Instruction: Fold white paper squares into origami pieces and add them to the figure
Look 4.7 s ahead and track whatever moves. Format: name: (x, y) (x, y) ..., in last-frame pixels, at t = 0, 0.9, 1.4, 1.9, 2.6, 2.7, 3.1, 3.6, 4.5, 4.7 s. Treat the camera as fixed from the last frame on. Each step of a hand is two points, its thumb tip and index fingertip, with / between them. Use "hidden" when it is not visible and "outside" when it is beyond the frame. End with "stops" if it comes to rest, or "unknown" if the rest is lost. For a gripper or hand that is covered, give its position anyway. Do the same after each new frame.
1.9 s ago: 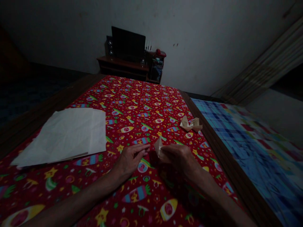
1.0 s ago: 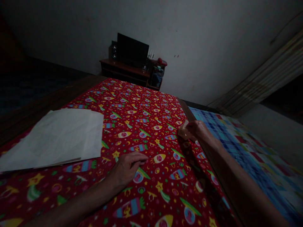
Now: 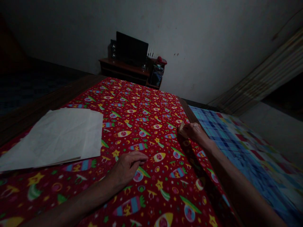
white paper sheet: hidden hidden hidden (66, 133) (122, 157) (133, 159) (141, 164) (142, 165) (141, 155) (142, 156)
left hand: (141, 160)/(149, 161) (141, 160)/(149, 161) (116, 153)/(129, 148) (76, 155)/(76, 138) (127, 182)/(133, 175) (138, 186)/(143, 181) (118, 185)/(132, 176) (120, 181)/(129, 181) (126, 156)/(124, 151) (132, 160)/(138, 148)
right hand: (187, 129)/(186, 133) (186, 129)/(186, 134) (171, 157)/(172, 161) (172, 157)/(171, 160) (157, 177)/(154, 163) (152, 184)/(146, 170) (161, 179)/(152, 176) (163, 183)/(155, 177) (156, 156)/(159, 163) (155, 156)/(158, 162)

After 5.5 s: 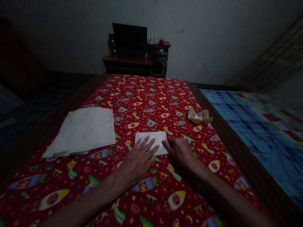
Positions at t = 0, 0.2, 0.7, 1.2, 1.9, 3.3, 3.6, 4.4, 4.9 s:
white paper sheet: (151, 143) (152, 143) (152, 143) (151, 143) (151, 143) (156, 151) (156, 148) stops
left hand: (153, 159)/(159, 147) (153, 159)/(160, 147) (152, 161)/(159, 154) (147, 156)/(151, 142) (139, 144)/(141, 132) (147, 164)/(150, 163) (147, 152)/(147, 152) (147, 144)/(148, 135) (158, 162)/(164, 150)
right hand: (165, 142)/(169, 149) (166, 142)/(170, 148) (155, 175)/(154, 151) (158, 173)/(157, 152) (156, 159)/(148, 150) (169, 164)/(163, 164) (168, 155)/(166, 158) (167, 150)/(168, 154) (167, 149)/(169, 155)

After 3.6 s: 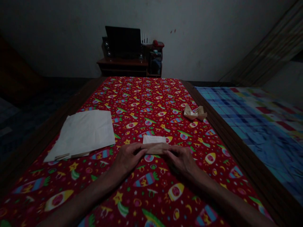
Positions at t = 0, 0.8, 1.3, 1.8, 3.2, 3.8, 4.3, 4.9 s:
white paper sheet: (154, 145) (154, 145) (155, 144) (155, 144) (146, 161) stops
left hand: (146, 149)/(146, 150) (146, 142)/(146, 133) (157, 158)/(162, 147) (156, 159)/(161, 148) (129, 172)/(138, 165) (122, 171)/(140, 163) (130, 174)/(142, 168) (130, 173)/(142, 167)
right hand: (166, 151)/(164, 154) (165, 146)/(167, 151) (165, 145)/(167, 151) (165, 148)/(164, 146) (153, 162)/(153, 159) (161, 153)/(160, 150) (160, 153)/(161, 149) (157, 151)/(159, 145)

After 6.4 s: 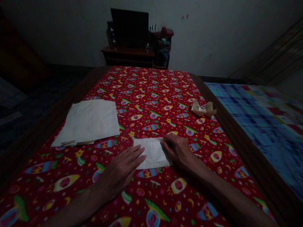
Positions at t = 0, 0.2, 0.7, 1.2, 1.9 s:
left hand: (133, 164)/(146, 158) (134, 164)/(147, 157) (143, 166)/(151, 156) (154, 173)/(163, 158) (139, 181)/(150, 166)
right hand: (164, 142)/(165, 147) (164, 142)/(165, 146) (163, 142)/(165, 147) (166, 141)/(163, 137) (165, 190)/(159, 163)

